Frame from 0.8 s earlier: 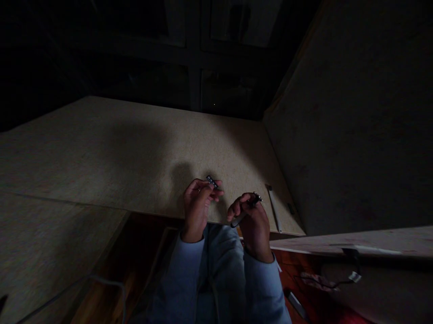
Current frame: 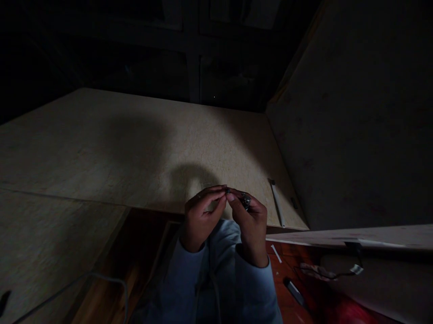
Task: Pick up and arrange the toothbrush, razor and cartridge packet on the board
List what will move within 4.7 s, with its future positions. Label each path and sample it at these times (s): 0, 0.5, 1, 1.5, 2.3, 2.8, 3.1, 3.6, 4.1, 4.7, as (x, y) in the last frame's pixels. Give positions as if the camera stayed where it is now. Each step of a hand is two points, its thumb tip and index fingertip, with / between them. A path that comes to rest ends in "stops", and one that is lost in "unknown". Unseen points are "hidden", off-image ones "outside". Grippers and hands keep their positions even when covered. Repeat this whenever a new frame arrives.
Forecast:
razor with metal handle: (246, 202) (246, 206) (244, 199) (234, 200) (234, 202) (234, 205) (234, 206) (235, 207) stops
black razor blade head: (227, 191) (226, 193) (224, 191) (228, 194) (228, 196) (228, 198) (228, 199) (230, 202) (232, 203) (234, 201)
left hand: (226, 198)/(229, 195) (225, 199)/(229, 187) (223, 195)/(225, 185) (225, 200)/(226, 190) (228, 208)/(224, 188) (229, 209)/(227, 188) (230, 209)/(228, 189) (234, 209)/(232, 190) (235, 212)/(235, 192) (233, 209)/(230, 188)
right hand: (229, 196)/(226, 192) (230, 201)/(227, 196) (248, 199)/(238, 188) (234, 205)/(228, 199) (234, 208)/(228, 197) (234, 210)/(228, 199) (235, 211)/(228, 199) (235, 212)/(228, 201) (237, 213)/(230, 202) (238, 210)/(233, 203)

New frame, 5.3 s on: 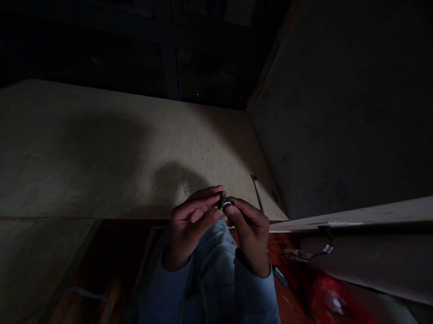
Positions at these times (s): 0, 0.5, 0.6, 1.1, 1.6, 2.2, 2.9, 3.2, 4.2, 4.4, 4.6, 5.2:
razor with metal handle: (227, 204) (223, 207) (223, 207) (211, 206) (208, 206) (222, 196) (258, 189) (253, 185) (250, 192) stops
clear plastic cartridge packet: (190, 189) (190, 189) (190, 189) (190, 189) (190, 189) (190, 189) (191, 186) (192, 186) (208, 190) (212, 191) (213, 188) (262, 185)
black razor blade head: (222, 199) (216, 199) (215, 200) (199, 196) (201, 192) (215, 183) (255, 182) (250, 177) (246, 179) stops
left hand: (219, 212)/(218, 200) (213, 211)/(211, 198) (213, 212)/(210, 198) (198, 205)/(194, 190) (199, 197)/(198, 189) (193, 194)/(188, 180) (193, 193)/(191, 184) (194, 191)/(191, 184) (208, 198)/(205, 183) (211, 199)/(212, 182) (211, 199)/(217, 183) (214, 196)/(212, 186)
right hand: (227, 208)/(220, 202) (224, 211)/(216, 203) (224, 212)/(215, 205) (215, 213)/(210, 203) (207, 212)/(204, 205) (220, 204)/(219, 201) (259, 196)/(256, 198) (250, 189)/(249, 191) (222, 200)/(222, 195) (214, 199)/(217, 192) (214, 197)/(218, 191) (260, 185)/(263, 190)

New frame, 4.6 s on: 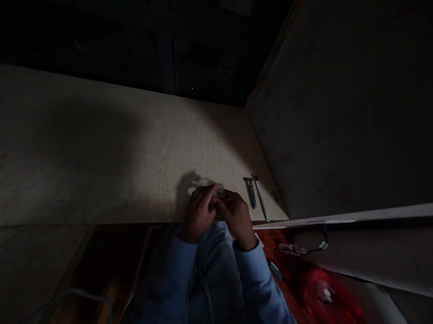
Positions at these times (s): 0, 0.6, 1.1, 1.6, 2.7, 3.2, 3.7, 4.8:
clear plastic cartridge packet: (217, 191) (265, 186) hidden hidden hidden hidden hidden hidden
left hand: (213, 200)/(220, 185) (216, 197)/(214, 187) (214, 195)/(214, 188) (213, 195)/(215, 189) (212, 194)/(214, 190) (194, 188)/(203, 185) (193, 189)/(203, 192) (195, 189)/(201, 195)
right hand: (216, 199)/(220, 191) (262, 186)/(265, 190) (266, 187)/(267, 187) (270, 194)/(269, 194) (268, 207)/(267, 204) (196, 204)/(189, 202) (193, 198)/(186, 201) (193, 198)/(185, 200)

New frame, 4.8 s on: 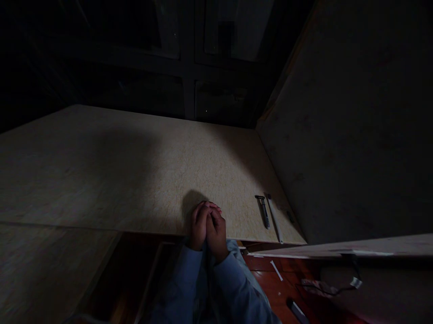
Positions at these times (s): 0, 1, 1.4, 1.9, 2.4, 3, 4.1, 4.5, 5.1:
right hand: (207, 213)/(200, 214) (208, 212)/(200, 209) (208, 211)/(201, 208) (207, 212)/(199, 210) (207, 213)/(198, 212) (269, 223)/(263, 220) (288, 211)/(280, 205) (289, 208)/(278, 198) (289, 210)/(277, 200)

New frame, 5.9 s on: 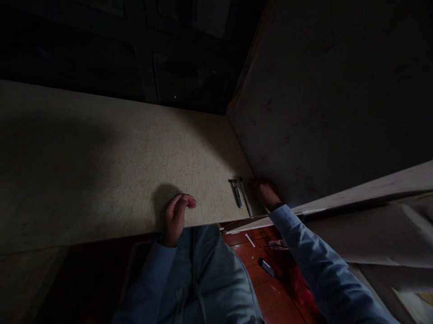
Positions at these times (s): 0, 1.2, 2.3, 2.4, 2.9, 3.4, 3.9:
razor with metal handle: (236, 193) (236, 193) (228, 191) (226, 190) (226, 189) (180, 193) (162, 196)
white toothbrush: (246, 198) (246, 198) (226, 206) (223, 207) (227, 207) (228, 210) (217, 209)
black razor blade head: (232, 181) (232, 181) (232, 183) (230, 183) (229, 182) (184, 181) (164, 184)
left hand: (187, 196)/(192, 202) (187, 196)/(193, 201) (192, 197)/(196, 201) (195, 198)/(199, 202) (222, 191)/(220, 189) (181, 198)/(183, 198) (164, 200)/(166, 199)
right hand: (257, 189)/(247, 180) (255, 185)/(245, 184) (224, 202)/(221, 202) (220, 203)/(217, 202) (221, 204)/(218, 201) (219, 207)/(216, 202) (217, 203)/(211, 202)

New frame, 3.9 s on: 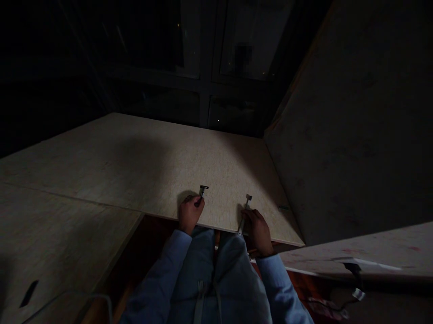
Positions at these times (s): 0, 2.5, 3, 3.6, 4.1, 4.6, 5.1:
white toothbrush: (244, 214) (224, 204) stops
clear plastic cartridge packet: (284, 208) (284, 208) (284, 208) (284, 208) (258, 202) (231, 195) (214, 196)
dark razor cartridge with green strip: (284, 208) (284, 208) (284, 208) (284, 208) (258, 201) (231, 194) (214, 196)
right hand: (245, 215)/(239, 212) (224, 206)/(221, 203) (224, 206)/(221, 203) (252, 207)/(248, 206) (280, 211)/(281, 204) (229, 199)/(232, 188) (212, 198)/(214, 190)

